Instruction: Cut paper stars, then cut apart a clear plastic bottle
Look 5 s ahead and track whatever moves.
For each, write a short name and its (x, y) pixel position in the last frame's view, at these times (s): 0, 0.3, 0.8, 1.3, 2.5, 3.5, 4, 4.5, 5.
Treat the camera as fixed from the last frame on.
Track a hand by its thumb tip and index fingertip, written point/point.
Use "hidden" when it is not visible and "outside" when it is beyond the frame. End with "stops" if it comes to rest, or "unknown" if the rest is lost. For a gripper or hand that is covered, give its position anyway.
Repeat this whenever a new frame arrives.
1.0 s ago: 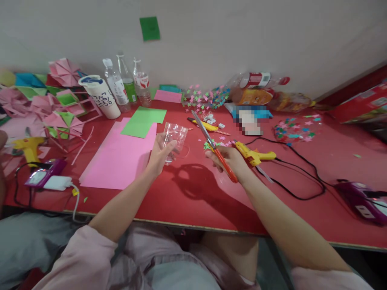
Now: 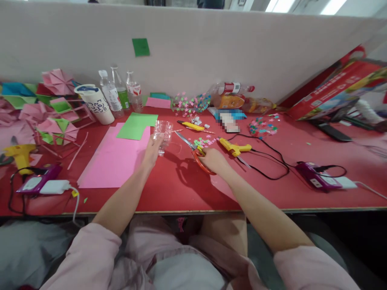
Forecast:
clear plastic bottle top half: (162, 136) (172, 145) (172, 145) (188, 152) (171, 134) (157, 128) (162, 130) stops
red-handled scissors: (197, 152) (197, 145) (206, 144) (206, 147) (197, 144) (195, 158) stops
left hand: (162, 134)/(162, 133) (173, 140)/(171, 144) (171, 142)/(175, 141) (188, 160)/(183, 136) (168, 135)/(174, 129) (158, 130)/(159, 128) (168, 138)/(163, 127) (167, 138)/(159, 125) (167, 138)/(160, 126)
right hand: (196, 154)/(199, 157) (197, 149)/(199, 152) (200, 146)/(208, 152) (198, 153)/(200, 152) (189, 148)/(196, 149) (188, 164)/(201, 168) (186, 164)/(198, 169) (185, 164)/(195, 172) (186, 165)/(194, 170)

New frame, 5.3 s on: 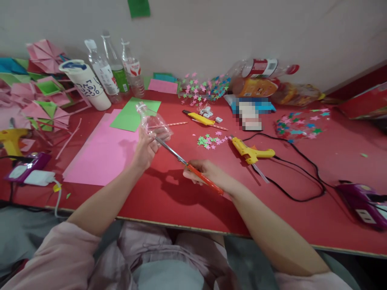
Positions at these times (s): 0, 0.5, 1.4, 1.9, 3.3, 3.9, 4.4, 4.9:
clear plastic bottle top half: (155, 126) (153, 124) (155, 124) (154, 124) (158, 130) (160, 132) (163, 134) (166, 135)
left hand: (157, 133)/(150, 117) (157, 133)/(148, 115) (157, 134)/(148, 113) (156, 134)/(148, 112) (152, 126)/(153, 116) (153, 127)/(156, 118) (156, 130)/(155, 117) (160, 134)/(153, 120)

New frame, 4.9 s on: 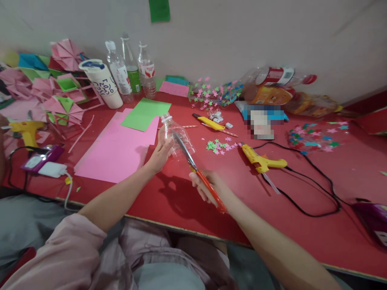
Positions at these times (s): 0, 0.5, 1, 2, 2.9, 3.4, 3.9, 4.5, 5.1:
clear plastic bottle top half: (176, 138) (175, 136) (177, 138) (178, 139) (159, 126) (162, 128) stops
left hand: (172, 136)/(164, 122) (171, 136)/(164, 119) (175, 140)/(170, 124) (178, 142)/(172, 123) (158, 127)/(157, 114) (163, 134)/(158, 113) (164, 134)/(159, 113) (160, 127)/(160, 116) (155, 119)/(158, 116)
right hand: (185, 171)/(197, 185) (186, 171)/(198, 184) (185, 172)/(197, 186) (186, 169)/(198, 185) (192, 177)/(207, 183) (188, 180)/(207, 183) (188, 180)/(205, 183) (188, 176)/(201, 185) (188, 177)/(203, 184)

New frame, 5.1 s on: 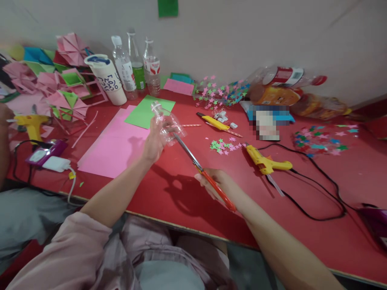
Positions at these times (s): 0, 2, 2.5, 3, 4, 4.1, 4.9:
clear plastic bottle top half: (167, 126) (171, 128) (171, 128) (174, 130) (176, 131) stops
left hand: (160, 117)/(164, 114) (167, 122)/(167, 114) (165, 122)/(166, 113) (168, 126)/(167, 115) (170, 129)/(167, 114) (170, 129)/(167, 114) (173, 132)/(169, 114)

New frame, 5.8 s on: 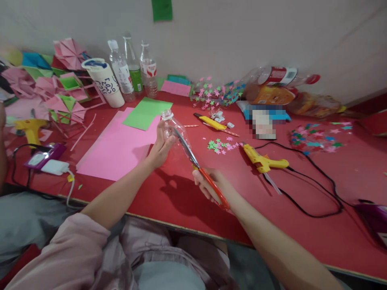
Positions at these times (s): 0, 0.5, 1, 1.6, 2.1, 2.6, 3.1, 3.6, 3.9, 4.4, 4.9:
clear plastic bottle top half: (173, 134) (172, 134) (176, 136) (176, 136) (175, 136) (175, 136) (161, 127) (159, 126) (158, 126) (162, 128) (163, 128)
red-handled scissors: (199, 169) (198, 168) (199, 167) (199, 168) (199, 168) (199, 167) (206, 165) (199, 168) stops
left hand: (174, 136)/(168, 117) (171, 136)/(167, 117) (176, 140)/(173, 120) (177, 140)/(173, 121) (177, 141)/(173, 120) (177, 138)/(174, 121) (161, 126)/(158, 115) (159, 126)/(159, 114) (157, 125)/(158, 115) (162, 127)/(159, 113) (164, 127)/(160, 114)
right hand: (188, 168)/(199, 183) (189, 170)/(196, 184) (190, 168)/(195, 184) (187, 168)/(197, 183) (186, 169)/(199, 183) (189, 167)/(197, 184) (194, 172)/(208, 180) (190, 176)/(202, 185) stops

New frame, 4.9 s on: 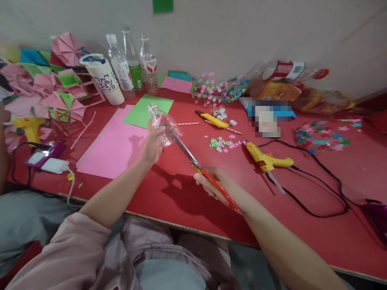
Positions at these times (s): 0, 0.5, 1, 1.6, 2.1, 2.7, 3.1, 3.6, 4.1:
left hand: (164, 125)/(160, 111) (166, 127)/(161, 113) (166, 126)/(160, 112) (167, 126)/(158, 108) (166, 125)/(158, 107) (170, 131)/(163, 112) (169, 132)/(161, 109) stops

